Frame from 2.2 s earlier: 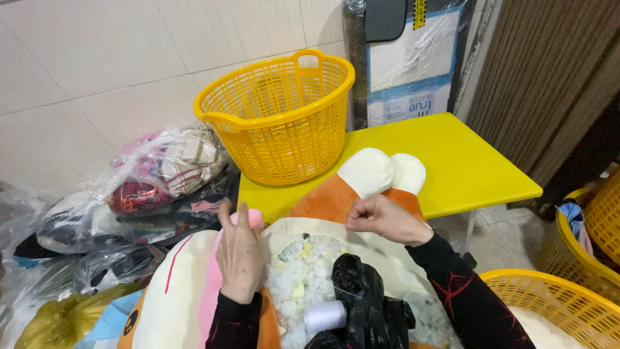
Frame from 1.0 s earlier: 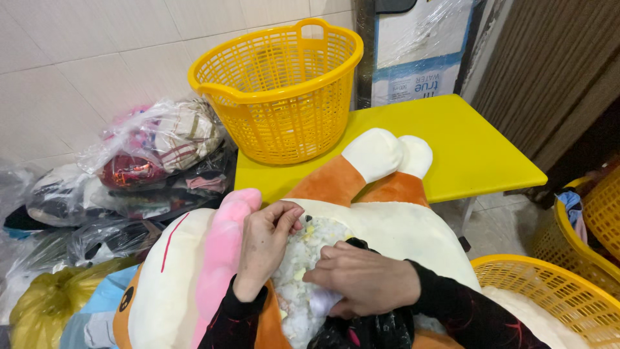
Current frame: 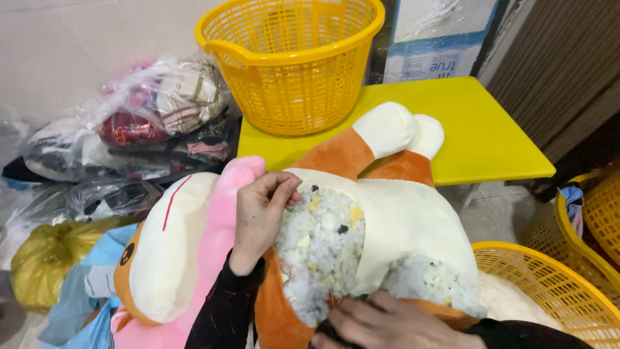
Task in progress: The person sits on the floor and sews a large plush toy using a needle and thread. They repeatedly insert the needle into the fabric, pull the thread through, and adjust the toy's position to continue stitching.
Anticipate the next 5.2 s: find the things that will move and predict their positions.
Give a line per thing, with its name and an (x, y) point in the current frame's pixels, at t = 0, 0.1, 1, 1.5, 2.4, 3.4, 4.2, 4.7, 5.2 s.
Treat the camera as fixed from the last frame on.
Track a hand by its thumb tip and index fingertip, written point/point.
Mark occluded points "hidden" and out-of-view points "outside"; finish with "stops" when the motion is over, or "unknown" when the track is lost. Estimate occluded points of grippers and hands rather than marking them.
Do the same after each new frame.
black plastic bag: (341, 325) (361, 321) (403, 252) (392, 224) (479, 168) (470, 148) stops
length of white thread: hidden hidden (316, 184) (349, 180) (406, 173) (316, 142) (406, 156) (462, 152) (327, 202)
left hand: (293, 180)/(299, 185) (294, 181)/(299, 185) (292, 182)/(297, 184) (260, 170)/(266, 167) (325, 192)/(330, 196) (208, 163)/(214, 158) (165, 167)/(174, 163) (229, 165)/(233, 161) (312, 210)/(318, 210)
right hand: outside/(328, 334) outside (426, 186)/(418, 180) (342, 273)/(347, 226) (498, 131)/(491, 128) (403, 151)/(397, 129) (437, 141)/(433, 143) (528, 74)/(533, 73) (399, 143)/(398, 137)

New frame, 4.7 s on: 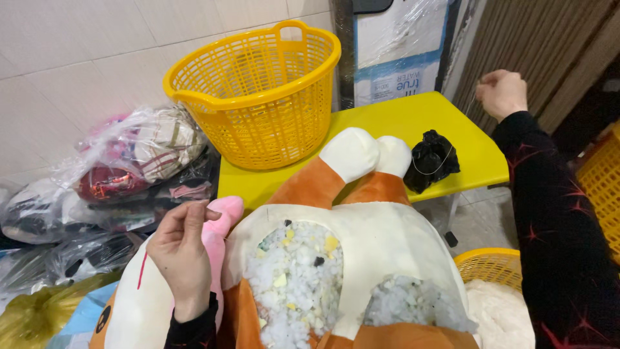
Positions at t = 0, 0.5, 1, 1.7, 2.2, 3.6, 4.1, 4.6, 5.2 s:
length of white thread: (426, 167) (300, 232) (308, 246) (340, 207) (343, 190) (296, 225) (303, 238) (366, 208) (359, 167)
left hand: (200, 207)/(205, 202) (286, 241)/(293, 240) (308, 252)/(314, 249) (290, 234)/(292, 239) (275, 204)/(277, 212) (291, 202)/(309, 228) (301, 206)/(318, 231) (305, 217)/(320, 236) (271, 187)/(276, 199)
right hand: (480, 86)/(485, 85) (360, 167)/(359, 161) (314, 257)/(310, 241) (379, 188)/(375, 192) (416, 174)/(415, 178) (417, 196)/(437, 149) (338, 252)/(334, 255) (423, 193)/(409, 204) (465, 163)/(454, 170)

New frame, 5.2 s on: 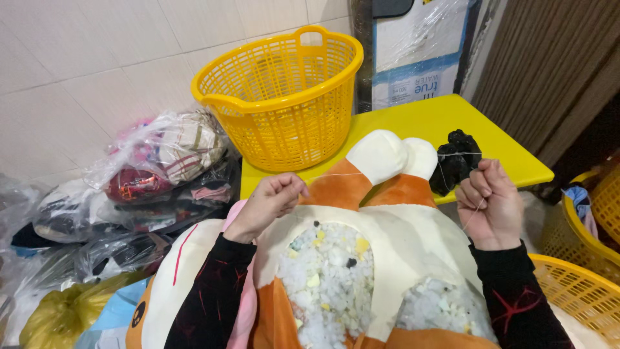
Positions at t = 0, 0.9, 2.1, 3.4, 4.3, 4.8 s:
length of white thread: (387, 167) (326, 160) (347, 254) (284, 252) (259, 325) (266, 308)
left hand: (299, 186)/(303, 198) (203, 153)/(209, 159) (346, 262)/(346, 237) (173, 255)/(174, 257) (354, 300)/(353, 261) (291, 254)/(288, 210)
right hand: (495, 162)/(484, 169) (456, 169)/(448, 177) (361, 261)/(361, 266) (393, 255)/(397, 252) (414, 330)/(415, 320) (427, 341)/(418, 308)

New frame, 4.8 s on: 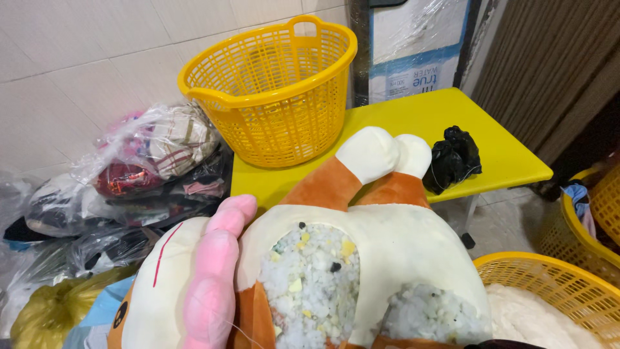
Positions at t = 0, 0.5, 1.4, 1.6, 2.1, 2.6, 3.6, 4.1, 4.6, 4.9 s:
length of white thread: (240, 330) (244, 326) (221, 317) (221, 317) hidden hidden (247, 316) (245, 314) (342, 281) (334, 264)
left hand: (270, 270)/(268, 221) (291, 260)/(292, 207) (311, 316)/(307, 237) (296, 319)/(297, 231) (325, 261)/(305, 203) (233, 306)/(242, 267) (349, 321)/(355, 321) (339, 317)/(344, 308) (334, 284)/(333, 287) (316, 260)/(316, 263)
right hand: outside/(407, 328) outside/(399, 298) (368, 305)/(364, 215) (360, 274)/(359, 198) (347, 278)/(334, 236) (381, 340)/(374, 337) (430, 223)/(417, 225) (360, 317)/(337, 289) (348, 284)/(345, 284) (352, 276)/(352, 280)

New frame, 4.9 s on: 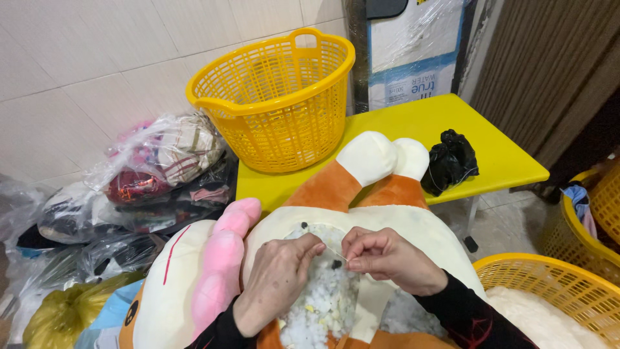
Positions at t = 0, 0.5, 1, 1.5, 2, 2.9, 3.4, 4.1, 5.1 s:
length of white thread: (335, 254) (332, 244) (337, 232) (351, 217) (355, 209) (344, 190) (352, 196) (320, 205) (372, 195)
left hand: (318, 249)/(317, 252) (303, 235)/(304, 241) (316, 240)/(315, 249) (301, 238)/(303, 254) (274, 221)/(275, 234) (285, 203)/(289, 215) (270, 207)/(274, 220) (299, 206)/(305, 220) (302, 210)/(305, 227)
right hand: (352, 264)/(352, 268) (364, 253)/(364, 255) (367, 232)/(357, 213) (403, 206)/(401, 212) (433, 193)/(439, 168) (404, 182)/(404, 184) (433, 187)/(437, 188) (340, 205)/(345, 213) (442, 186)/(446, 182)

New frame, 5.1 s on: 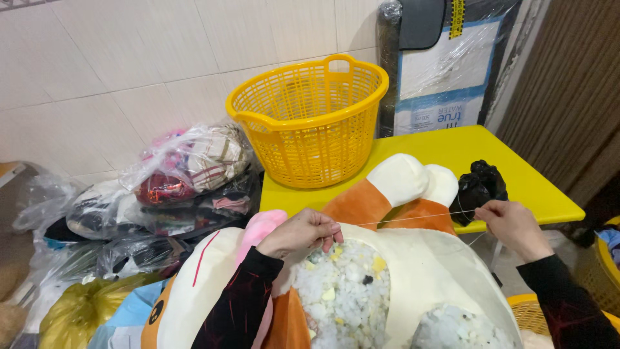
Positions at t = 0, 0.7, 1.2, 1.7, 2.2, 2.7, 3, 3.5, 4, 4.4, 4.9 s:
length of white thread: (407, 218) (352, 240) (352, 234) (350, 230) (357, 229) (352, 229) (341, 224) (339, 232) (348, 240) (339, 232) (354, 236)
sewing needle: hidden hidden hidden hidden (346, 202) (347, 209) (321, 196) hidden hidden hidden hidden
left hand: (338, 226)/(339, 243) (349, 238)/(351, 251) (327, 240)/(334, 242) (335, 237)/(342, 222) (338, 212)/(342, 205) (350, 219)/(352, 228) (329, 208)/(329, 215) (322, 215)/(325, 208) (341, 236)/(343, 234) (320, 222)/(320, 220) (345, 236)/(354, 217)
right hand: (478, 215)/(481, 212) (356, 241)/(359, 244) (372, 229)/(376, 235) (355, 233)/(357, 227) (364, 225)/(361, 228) (357, 231)/(355, 237) (358, 241)/(353, 244) (352, 244)/(354, 251) (354, 245)/(354, 250) (359, 243)/(359, 248) (356, 247)/(360, 250)

